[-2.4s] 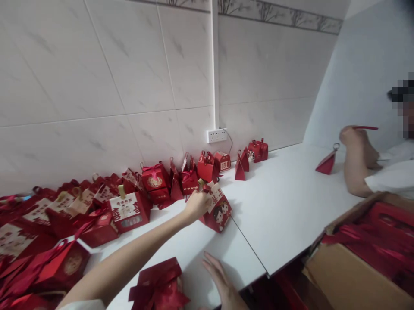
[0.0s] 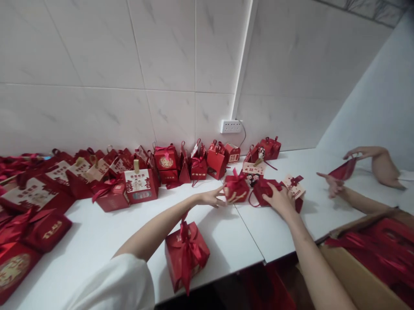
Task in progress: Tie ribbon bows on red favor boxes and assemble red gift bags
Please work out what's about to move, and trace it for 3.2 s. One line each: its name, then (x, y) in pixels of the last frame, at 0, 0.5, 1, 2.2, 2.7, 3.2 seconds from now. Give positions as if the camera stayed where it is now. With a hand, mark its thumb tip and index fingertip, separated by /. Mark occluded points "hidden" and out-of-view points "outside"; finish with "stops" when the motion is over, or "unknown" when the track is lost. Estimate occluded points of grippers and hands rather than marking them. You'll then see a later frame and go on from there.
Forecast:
red petal-top favor box with ribbon bow: (186, 254) (186, 254) (186, 254) (196, 264) (177, 270) (156, 277)
red favor box with bow and gold emblem: (13, 267) (13, 267) outside hidden hidden hidden
red favor box with bow and gold lettering: (47, 231) (47, 231) (47, 231) (47, 231) (47, 231) outside
left hand: (223, 204)/(226, 194) (89, 216)/(88, 207) (27, 269)/(11, 248) unknown

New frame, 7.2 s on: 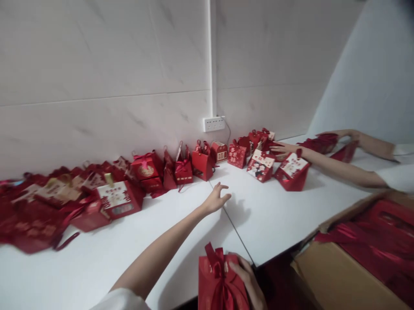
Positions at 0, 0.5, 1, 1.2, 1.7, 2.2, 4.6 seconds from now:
red petal-top favor box with ribbon bow: (222, 281) (170, 290) (129, 287) (137, 283) (139, 281) (147, 289) (158, 277)
left hand: (231, 196)/(228, 189) (127, 286)/(138, 280) (100, 297)/(113, 267) (85, 306)/(104, 294) (123, 285)/(129, 265) (124, 300)/(127, 266) unknown
right hand: (236, 297)/(227, 265) outside/(179, 261) (144, 294)/(156, 252) (176, 264)/(183, 243) (155, 253)/(161, 255) (160, 282)/(175, 295) unknown

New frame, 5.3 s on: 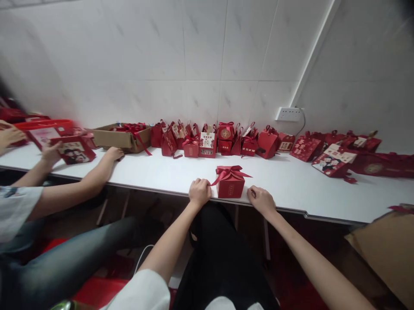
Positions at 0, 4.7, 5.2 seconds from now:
right hand: (249, 190)/(250, 196) (233, 212)/(227, 213) unknown

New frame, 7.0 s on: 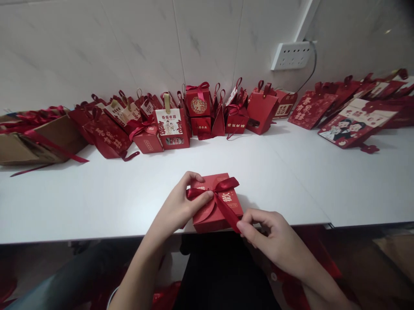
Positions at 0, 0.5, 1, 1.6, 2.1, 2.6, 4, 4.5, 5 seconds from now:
red petal-top favor box with ribbon bow: (215, 202) (216, 203) (210, 201) (231, 193) (225, 203) (226, 203) (309, 260) (298, 249) (289, 240)
left hand: (210, 189)/(203, 185) (203, 188)/(202, 179) (196, 186)/(188, 201) (200, 179)/(200, 183) (205, 184)/(198, 201) (202, 183)/(199, 201) unknown
right hand: (236, 221)/(246, 240) (235, 231)/(245, 246) (228, 172)/(241, 189) (243, 183)/(252, 201) (246, 179)/(255, 201) (247, 186)/(255, 205) unknown

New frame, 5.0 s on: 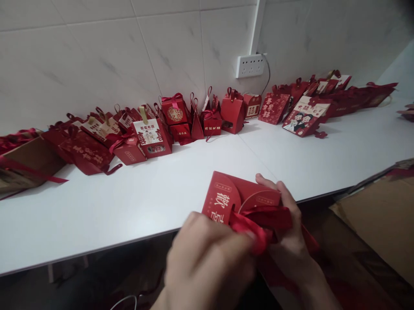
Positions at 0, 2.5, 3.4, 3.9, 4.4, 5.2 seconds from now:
red petal-top favor box with ribbon bow: (243, 211) hidden hidden outside outside hidden
left hand: (233, 232)/(248, 232) outside outside outside outside (195, 168)/(203, 158)

